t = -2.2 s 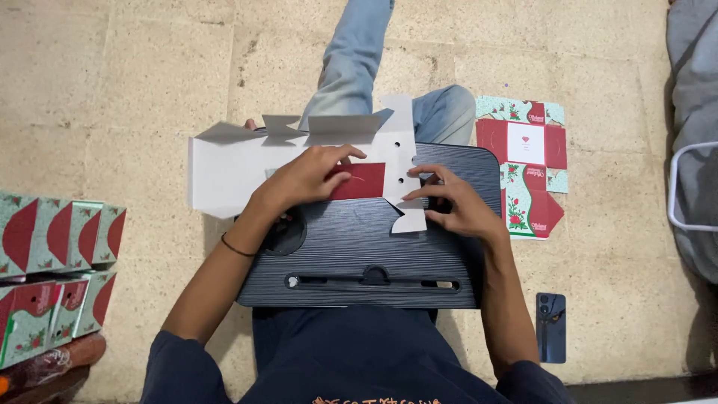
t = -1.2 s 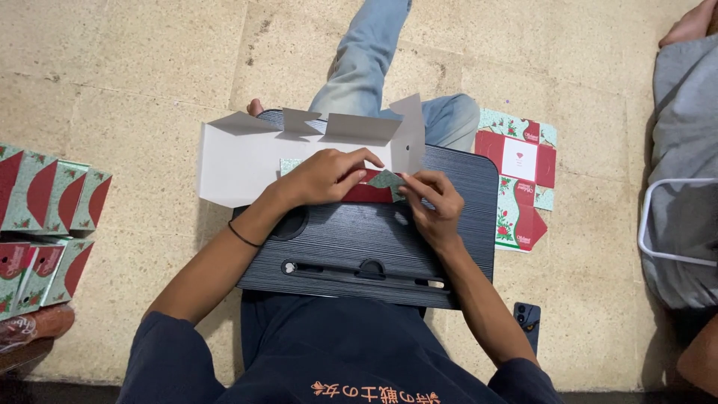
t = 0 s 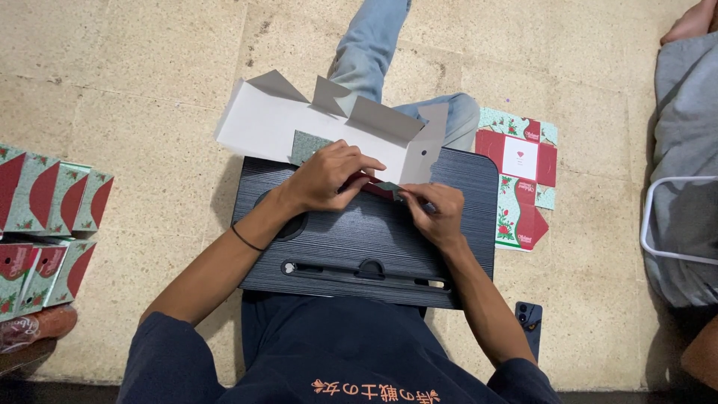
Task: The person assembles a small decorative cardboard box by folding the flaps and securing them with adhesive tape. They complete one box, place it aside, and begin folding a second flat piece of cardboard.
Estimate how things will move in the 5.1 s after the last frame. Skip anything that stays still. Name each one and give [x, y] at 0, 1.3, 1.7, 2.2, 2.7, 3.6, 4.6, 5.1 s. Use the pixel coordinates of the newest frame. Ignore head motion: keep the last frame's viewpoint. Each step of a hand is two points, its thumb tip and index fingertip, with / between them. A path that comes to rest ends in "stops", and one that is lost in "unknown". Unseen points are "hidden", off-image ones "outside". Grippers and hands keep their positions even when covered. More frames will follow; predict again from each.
red and mint floral cardboard box: [342, 137] [362, 120] [361, 121] [362, 132] [356, 130] stops
left hand: [364, 179]/[382, 168] [345, 133]/[350, 129] [342, 131]/[349, 123] [349, 143]/[356, 139] [355, 159]/[360, 160] [367, 167]/[372, 157] [370, 176]/[370, 181] [370, 178]/[373, 182]
right hand: [401, 189]/[399, 187] [430, 179]/[422, 177] [428, 181]/[423, 177] [427, 178]/[430, 178] [427, 174]/[427, 173] [406, 185]/[406, 183] [400, 188]/[398, 185] [396, 191]/[394, 187]

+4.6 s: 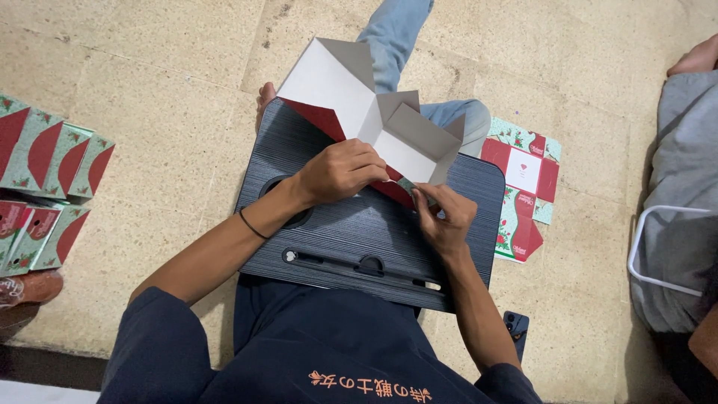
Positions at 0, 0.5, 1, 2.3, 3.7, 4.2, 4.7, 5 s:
red and mint floral cardboard box: [376, 126] [375, 127] [380, 124] [413, 132] [406, 164] [403, 163] [404, 145] [402, 148]
left hand: [389, 172]/[388, 177] [389, 175]/[391, 178] [397, 194]/[405, 190] [402, 185]/[401, 179] [366, 143]/[360, 135] [393, 196]/[386, 199] [379, 188]/[368, 190] [379, 193]/[377, 192]
right hand: [415, 188]/[413, 185] [410, 190]/[409, 186] [407, 192]/[405, 188] [411, 187]/[411, 182] [470, 198]/[467, 216] [419, 216]/[418, 221] [401, 209]/[400, 196] [401, 208]/[401, 212]

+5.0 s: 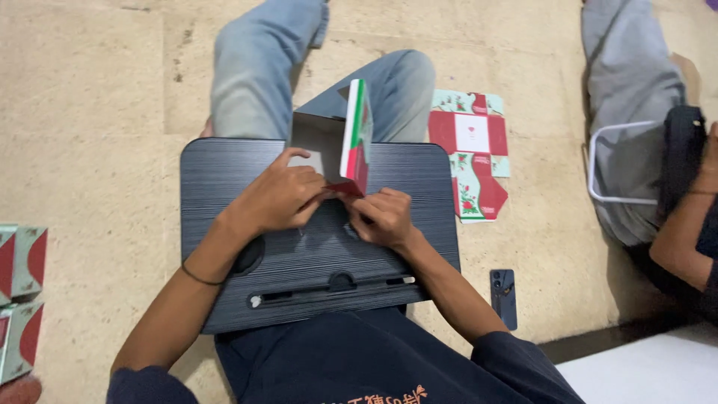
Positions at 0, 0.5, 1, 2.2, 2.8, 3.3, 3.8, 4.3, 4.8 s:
red and mint floral cardboard box: [333, 146] [336, 143] [343, 144] [345, 130] [344, 128] [341, 109] [346, 123] [344, 127] [323, 134]
black lap desk: [322, 230] [322, 230] [322, 230] [322, 230] [322, 230] [322, 230] [322, 230] [317, 209] [316, 211]
left hand: [324, 197]/[322, 196] [339, 210]/[332, 198] [338, 196]/[325, 195] [338, 205]/[322, 181] [337, 190]/[327, 177] [116, 212]/[124, 216] [118, 241]/[135, 246] [223, 212]/[189, 196] [209, 211]/[181, 200]
right hand: [349, 206]/[350, 210] [350, 195]/[362, 207] [363, 193]/[371, 204] [361, 176]/[369, 185] [362, 176]/[364, 178] [349, 162]/[353, 165] [347, 166]/[352, 177] [352, 175]/[361, 194] [342, 181]/[348, 189]

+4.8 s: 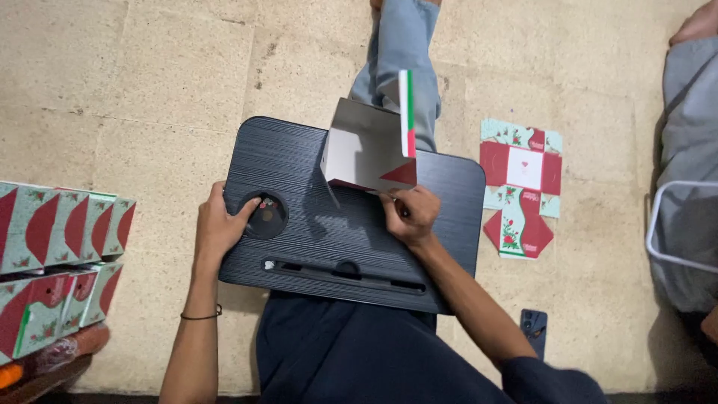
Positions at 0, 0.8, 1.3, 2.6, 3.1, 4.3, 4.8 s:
red and mint floral cardboard box: [372, 144] [376, 150] [384, 146] [399, 174] [379, 188] [385, 164] [386, 154]
left hand: [257, 199]/[235, 185] [354, 228]/[366, 177] [368, 188]/[364, 188] [362, 198]/[368, 194] [363, 201]/[371, 164] [367, 199]/[368, 177] [378, 200]/[370, 193]
right hand: [384, 191]/[388, 200] [392, 185]/[401, 200] [397, 186]/[403, 192] [409, 198]/[414, 189] [395, 229]/[409, 186] [398, 201]/[403, 195] [398, 198]/[402, 203]

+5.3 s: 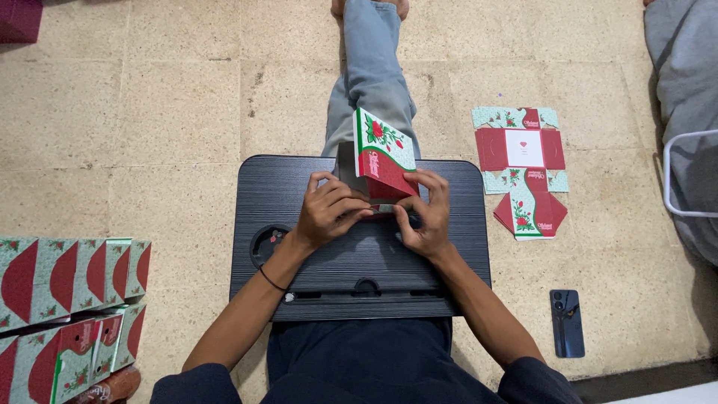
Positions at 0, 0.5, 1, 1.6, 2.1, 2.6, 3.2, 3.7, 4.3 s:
red and mint floral cardboard box: [378, 166] [376, 168] [378, 169] [377, 167] [375, 171] [370, 193] [372, 187] [384, 195] [383, 194]
left hand: [372, 207]/[371, 206] [353, 194]/[350, 195] [361, 203]/[355, 205] [378, 213]/[373, 213] [383, 227]/[374, 220] [336, 198]/[321, 191] [336, 170]/[343, 151] [351, 191]/[349, 158] [354, 200]/[351, 165]
right hand: [395, 205]/[400, 210] [396, 207]/[398, 210] [393, 212]/[397, 214] [392, 211]/[395, 212] [396, 205]/[398, 206] [409, 208]/[405, 207] [404, 207]/[411, 188] [417, 200]/[433, 176] [417, 203]/[427, 160]

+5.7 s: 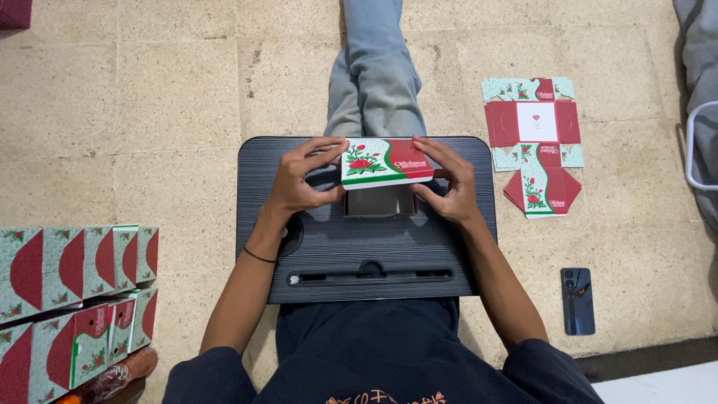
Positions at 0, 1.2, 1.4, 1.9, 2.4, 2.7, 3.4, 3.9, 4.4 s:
red and mint floral cardboard box: [384, 174] [383, 175] [383, 175] [382, 175] [380, 176] [382, 179] [382, 180] [381, 182] [371, 194]
left hand: [351, 187]/[347, 147] [354, 183]/[348, 147] [355, 185]/[350, 149] [349, 187]/[347, 150] [347, 189]/[347, 152] [337, 191]/[346, 156] [346, 194]/[353, 156] [346, 208]/[352, 163] [325, 152]/[334, 161]
right hand: [409, 186]/[416, 144] [407, 186]/[412, 144] [406, 185]/[412, 145] [411, 185]/[413, 147] [411, 192]/[410, 153] [410, 191]/[410, 155] [428, 174]/[416, 159] [411, 183]/[412, 159] [401, 255]/[389, 152]

